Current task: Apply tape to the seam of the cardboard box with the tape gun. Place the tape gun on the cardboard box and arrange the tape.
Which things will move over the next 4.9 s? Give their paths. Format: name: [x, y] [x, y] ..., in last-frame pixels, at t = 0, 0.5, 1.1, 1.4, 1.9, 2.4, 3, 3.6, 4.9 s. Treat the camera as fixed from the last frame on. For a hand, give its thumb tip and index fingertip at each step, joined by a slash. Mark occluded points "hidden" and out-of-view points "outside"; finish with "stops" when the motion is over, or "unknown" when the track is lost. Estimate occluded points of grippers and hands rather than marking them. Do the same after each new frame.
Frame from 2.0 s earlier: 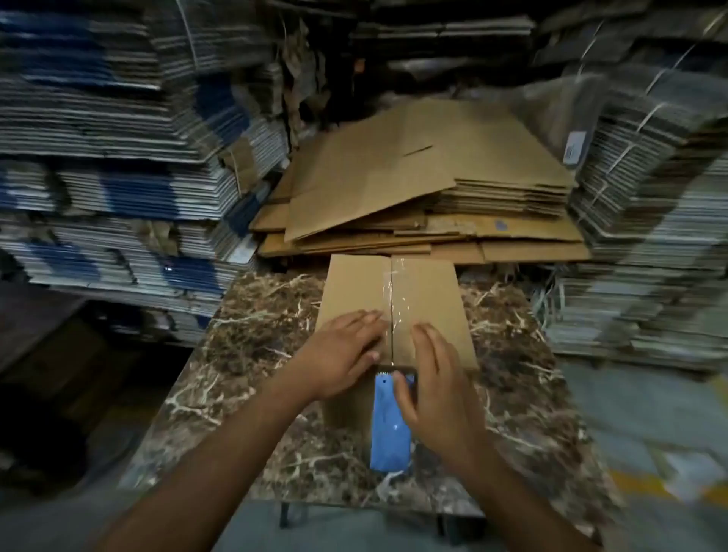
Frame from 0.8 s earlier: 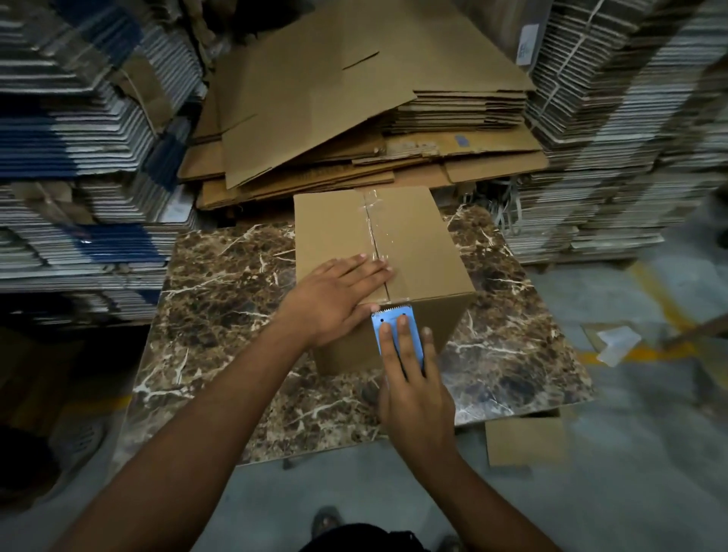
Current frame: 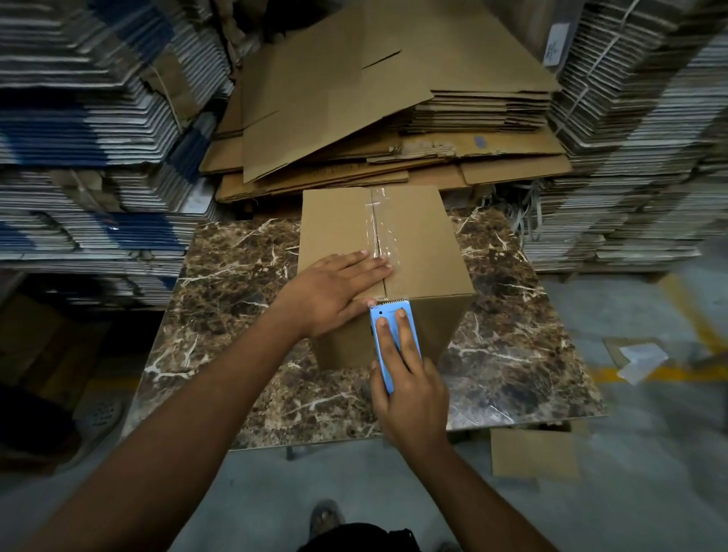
blue tape gun with clear tape roll: [396, 344] [395, 357] [396, 366] [396, 370] [393, 357] [402, 435] [418, 382] [367, 267] [392, 208]
left hand: [375, 298]/[388, 263] [374, 297]/[388, 264] [376, 298]/[390, 265] [375, 297]/[389, 264] [385, 309]/[389, 264] [383, 304]/[391, 265] [390, 323]/[390, 268] [329, 310]/[332, 316] [380, 257]/[380, 235]
right hand: [378, 364]/[385, 317] [378, 380]/[387, 333] [377, 392]/[389, 341] [372, 396]/[389, 348] [366, 381]/[382, 326] [387, 428]/[391, 402] [400, 406]/[405, 359] [348, 289]/[379, 234] [412, 240]/[403, 223]

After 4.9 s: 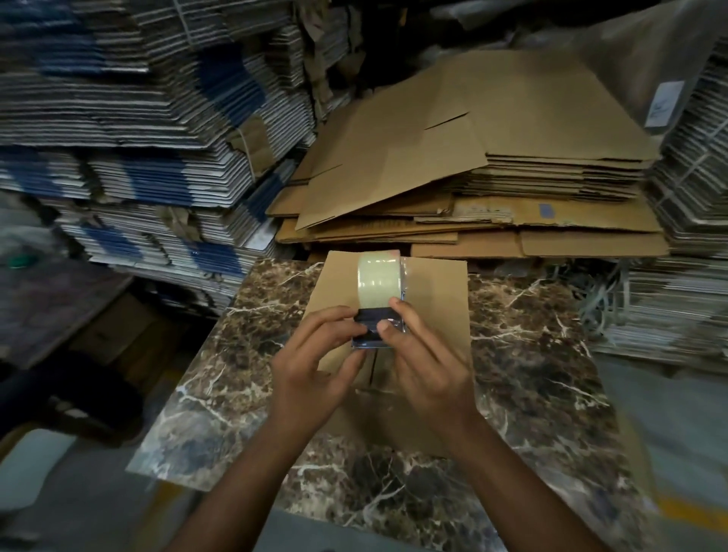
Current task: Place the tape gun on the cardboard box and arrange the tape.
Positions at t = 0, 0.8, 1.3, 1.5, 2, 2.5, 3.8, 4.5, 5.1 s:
blue tape gun with clear tape roll: [380, 298] [364, 323] [364, 328] [366, 329] [364, 329] [366, 329] [360, 333] [364, 331] [368, 331]
left hand: [358, 348]/[357, 328] [344, 393]/[332, 342] [343, 378]/[346, 358] [341, 380]/[343, 372] [341, 364]/[346, 356] [338, 369]/[344, 362] [343, 381]/[346, 367] [351, 386]/[339, 347] [351, 378]/[353, 367]
right hand: [400, 334]/[389, 316] [379, 387]/[373, 348] [378, 383]/[380, 368] [379, 387]/[381, 371] [376, 379]/[378, 361] [379, 378]/[372, 379] [369, 393]/[368, 376] [383, 381]/[378, 374] [377, 382]/[372, 381]

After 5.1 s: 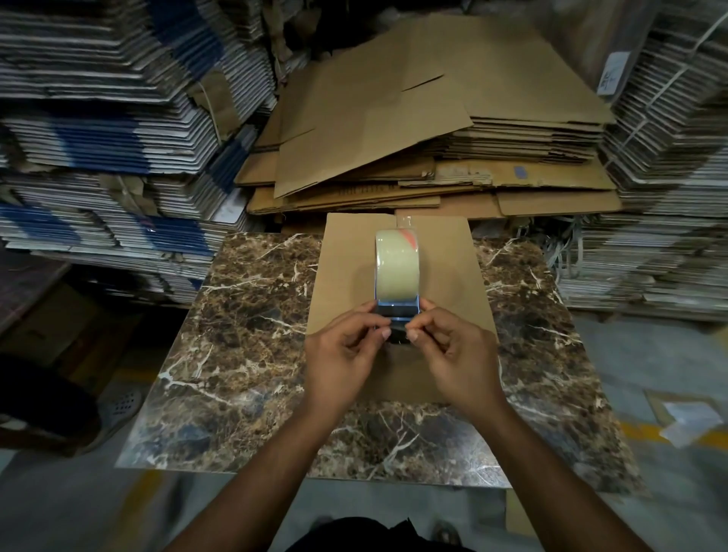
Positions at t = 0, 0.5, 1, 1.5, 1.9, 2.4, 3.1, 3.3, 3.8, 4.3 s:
left hand: [384, 331]/[388, 319] [389, 336]/[393, 329] [384, 331]/[388, 319] [388, 336]/[384, 306] [387, 336]/[387, 322] [384, 342]/[386, 334] [377, 338]/[383, 339] [378, 336]/[382, 337] [382, 343]/[383, 338] [382, 347]/[366, 334]
right hand: [411, 332]/[408, 331] [410, 336]/[411, 339] [415, 336]/[422, 309] [415, 335]/[415, 329] [419, 339]/[416, 331] [423, 342]/[423, 337] [422, 336]/[425, 330] [417, 342]/[420, 341] [412, 349]/[414, 349] [412, 348]/[441, 342]

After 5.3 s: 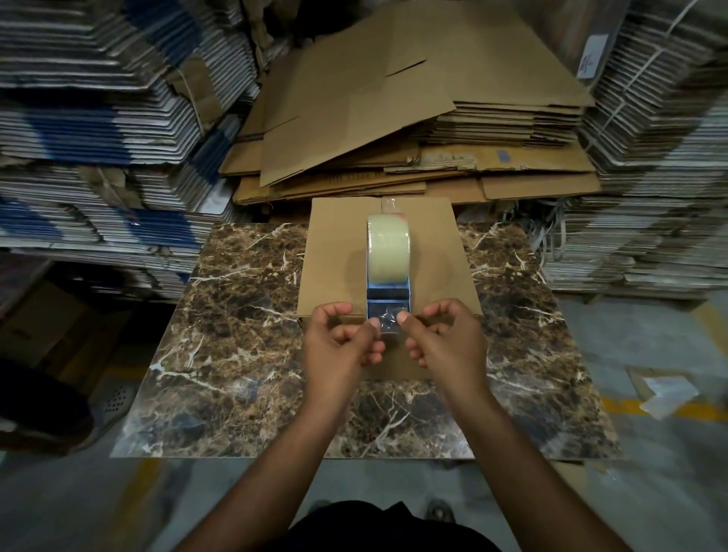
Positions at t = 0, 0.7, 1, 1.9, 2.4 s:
blue tape gun with clear tape roll: [388, 270] [387, 268] [376, 283] [223, 308] [236, 313]
left hand: [374, 321]/[353, 311] [363, 298]/[365, 262] [360, 324]/[354, 282] [208, 340]/[218, 315] [222, 339]/[226, 317]
right hand: [401, 313]/[422, 315] [394, 295]/[407, 249] [387, 316]/[397, 260] [213, 342]/[229, 302] [233, 353]/[252, 315]

